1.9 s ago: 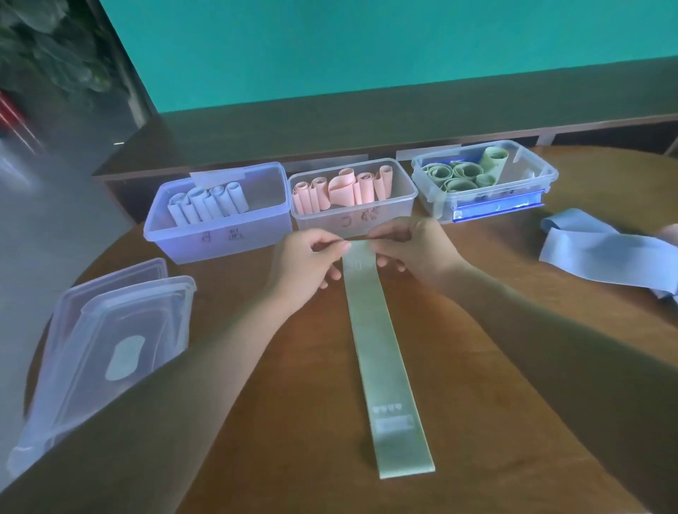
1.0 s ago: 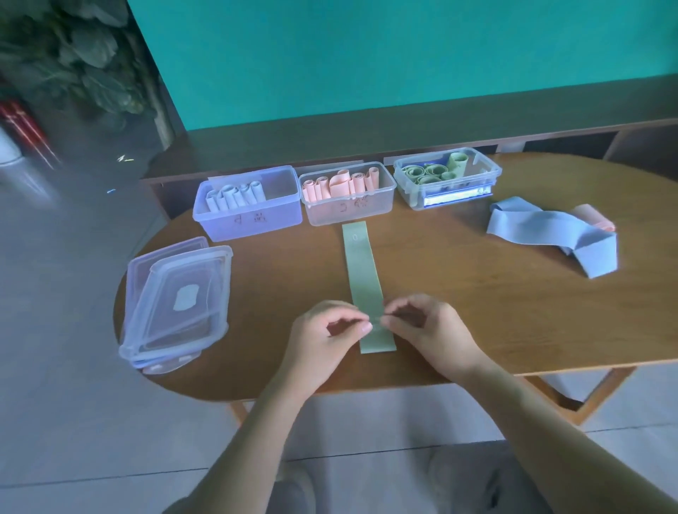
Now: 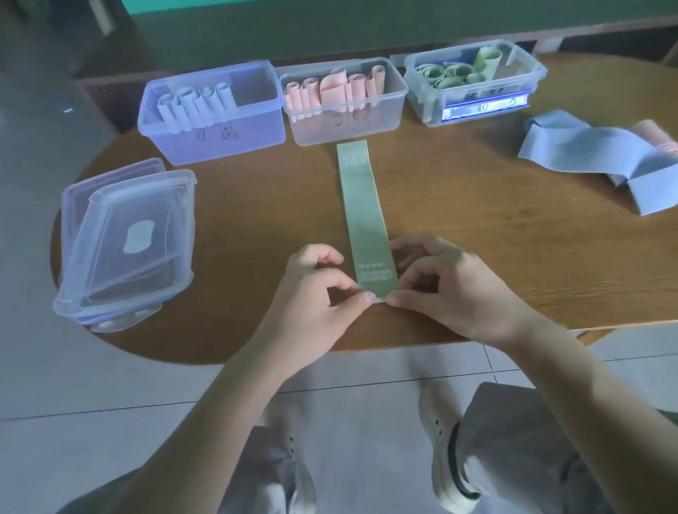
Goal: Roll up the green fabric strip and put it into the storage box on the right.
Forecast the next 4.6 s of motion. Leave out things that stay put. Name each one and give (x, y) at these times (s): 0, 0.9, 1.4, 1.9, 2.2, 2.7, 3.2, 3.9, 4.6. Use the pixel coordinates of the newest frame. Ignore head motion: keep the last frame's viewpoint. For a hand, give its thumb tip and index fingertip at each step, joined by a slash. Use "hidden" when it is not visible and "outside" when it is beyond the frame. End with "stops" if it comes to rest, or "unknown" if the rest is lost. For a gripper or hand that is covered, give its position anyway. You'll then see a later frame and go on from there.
green fabric strip: (364, 217) (364, 216) (363, 215) (362, 214) (363, 212) (363, 210) (364, 206) (365, 203) (362, 199)
left hand: (369, 295)/(359, 299) (371, 299)/(370, 292) (370, 288)/(358, 288) (364, 281)/(368, 286) (372, 290)/(370, 287) (369, 279)/(370, 278) (368, 280)/(365, 275) (360, 263)/(358, 262) (358, 254)/(358, 250)
right hand: (390, 302)/(401, 301) (383, 309)/(381, 300) (380, 292)/(392, 291) (384, 285)/(405, 283) (382, 285)/(388, 283) (383, 289)/(387, 282) (382, 266)/(397, 265) (387, 255)/(388, 257) (383, 248)/(381, 248)

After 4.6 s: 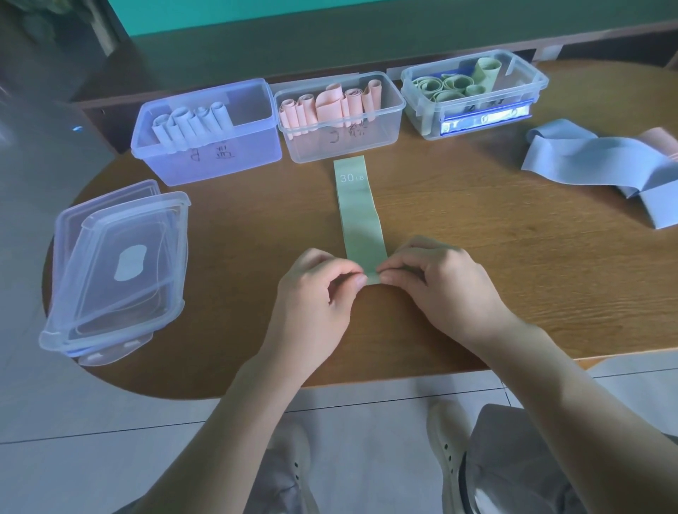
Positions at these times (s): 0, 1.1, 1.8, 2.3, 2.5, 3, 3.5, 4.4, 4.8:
green fabric strip: (360, 220) (358, 213) (357, 205) (356, 202) (356, 198) (356, 195) (359, 225) (359, 241) (359, 236)
left hand: (357, 278)/(357, 274) (359, 249)/(355, 247) (356, 245)/(353, 234) (358, 242)/(352, 228) (355, 232)/(349, 221) (349, 233)/(352, 215) (350, 263)/(351, 246) (345, 260)/(345, 259) (354, 263)/(346, 249)
right hand: (383, 271)/(381, 271) (378, 266)/(374, 249) (375, 250)/(372, 239) (379, 230)/(371, 225) (375, 233)/(372, 226) (375, 234)/(367, 212) (386, 260)/(384, 246) (379, 273)/(376, 258) (379, 264)/(375, 248)

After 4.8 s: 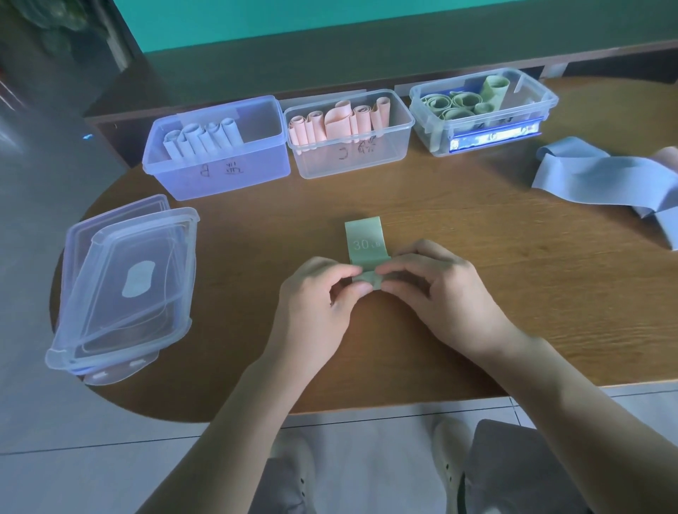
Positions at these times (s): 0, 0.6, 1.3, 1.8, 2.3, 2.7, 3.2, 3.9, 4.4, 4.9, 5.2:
green fabric strip: (368, 254) (366, 248) (366, 241) (365, 236) (361, 227) (361, 219) (365, 205) (494, 88) (539, 74) (516, 98) (513, 101)
left hand: (363, 282)/(354, 268) (362, 277)/(353, 259) (359, 256)/(352, 246) (356, 248)/(352, 230) (348, 225)/(345, 217) (367, 239)/(355, 210) (367, 216)/(354, 203) (488, 102)/(470, 101) (485, 105)/(479, 96) (490, 100)/(480, 98) (490, 102)/(478, 102)
right hand: (388, 284)/(384, 267) (387, 266)/(386, 254) (387, 251)/(381, 239) (385, 244)/(378, 226) (377, 235)/(375, 212) (378, 214)/(376, 199) (380, 218)/(377, 193) (508, 96)/(503, 95) (544, 72)/(534, 71) (498, 117)/(503, 108) (493, 116)/(498, 108)

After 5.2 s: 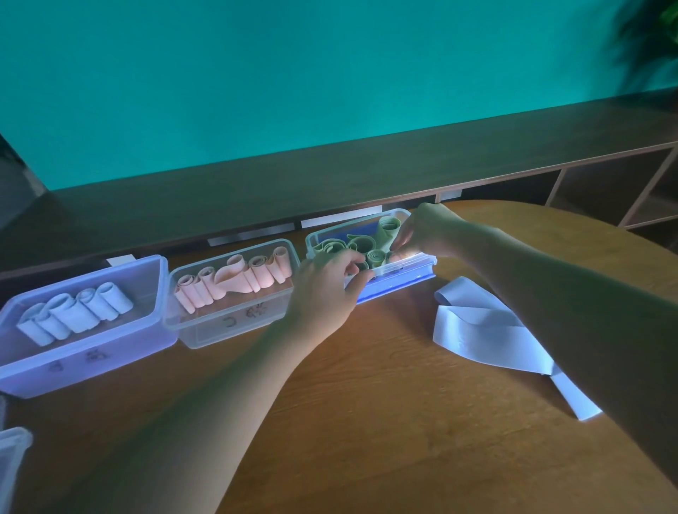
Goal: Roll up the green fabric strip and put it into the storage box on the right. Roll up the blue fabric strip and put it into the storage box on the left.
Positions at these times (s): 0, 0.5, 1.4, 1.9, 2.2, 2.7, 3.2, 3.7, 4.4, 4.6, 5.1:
blue fabric strip: (509, 344) (509, 344) (509, 344) (508, 350) (555, 355) hidden hidden outside outside outside (253, 462)
left hand: (371, 264)/(364, 258) (372, 265)/(364, 258) (384, 271)/(375, 259) (453, 326)/(448, 295) (492, 305)/(489, 281) unknown
right hand: (387, 261)/(393, 250) (393, 262)/(392, 242) (432, 235)/(424, 241) (496, 325)/(496, 321) (530, 308)/(521, 283) unknown

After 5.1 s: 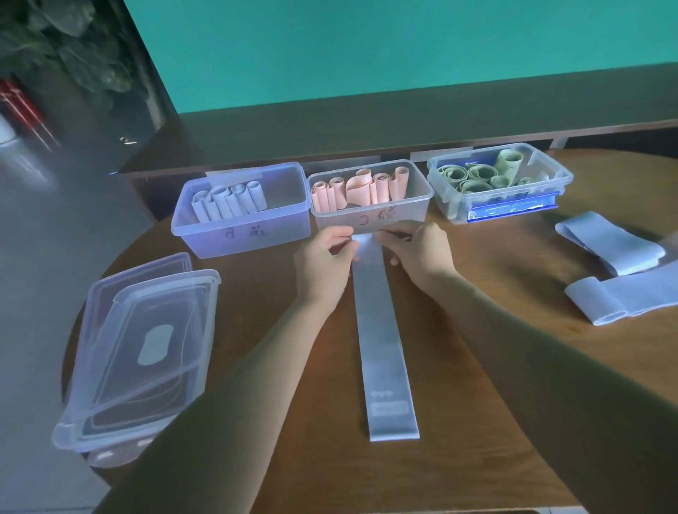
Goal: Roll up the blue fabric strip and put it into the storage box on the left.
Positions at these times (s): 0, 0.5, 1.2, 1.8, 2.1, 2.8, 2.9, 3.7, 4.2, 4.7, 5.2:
blue fabric strip: (379, 331) (377, 326) (376, 330) (373, 325) (372, 325) (374, 326) (374, 327) (373, 322) stops
left hand: (352, 242)/(349, 228) (356, 290)/(358, 279) (387, 429)/(381, 421) (375, 412)/(362, 410) (373, 406)/(361, 401) (374, 413)/(379, 414) (382, 421)/(382, 416) (376, 404)/(367, 407) (380, 399)/(367, 399) (379, 401)/(378, 398) (378, 397)/(378, 392)
right hand: (381, 233)/(381, 234) (385, 308)/(389, 287) (401, 437)/(405, 426) (400, 417)/(406, 418) (402, 411)/(416, 407) (399, 430)/(396, 416) (395, 432)/(395, 417) (395, 409)/(404, 410) (396, 402)/(413, 401) (398, 388)/(419, 390) (399, 403)/(395, 392)

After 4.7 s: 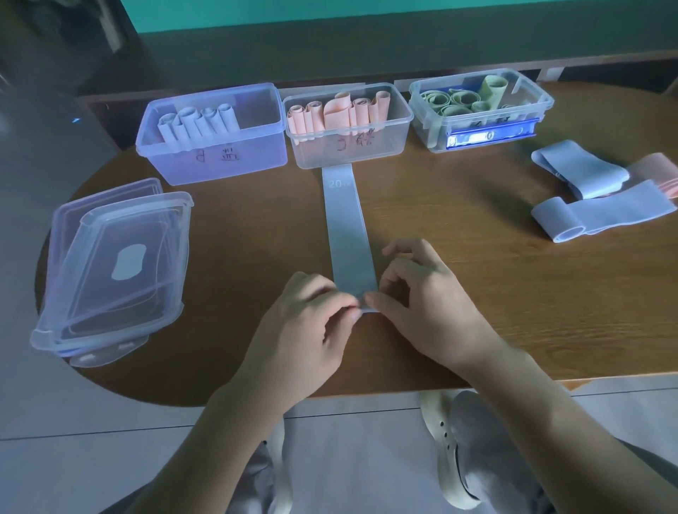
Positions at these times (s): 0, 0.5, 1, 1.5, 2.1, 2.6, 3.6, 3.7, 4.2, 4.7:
blue fabric strip: (347, 236) (346, 235) (346, 234) (346, 229) (346, 226) (345, 224) (344, 216) (344, 214) (342, 209) (340, 205)
left hand: (350, 307)/(350, 304) (349, 304)/(350, 300) (352, 306)/(347, 287) (351, 290)/(347, 289) (343, 283)/(343, 278) (343, 277)/(343, 275) (337, 270)/(338, 254) (335, 269)/(335, 249) (336, 260)/(335, 246) (334, 253)/(335, 225)
right hand: (369, 297)/(388, 297) (369, 308)/(366, 300) (367, 292)/(373, 291) (365, 291)/(367, 288) (366, 272)/(370, 272) (362, 275)/(363, 273) (369, 269)/(358, 249) (367, 273)/(356, 243) (365, 254)/(354, 236) (365, 247)/(354, 228)

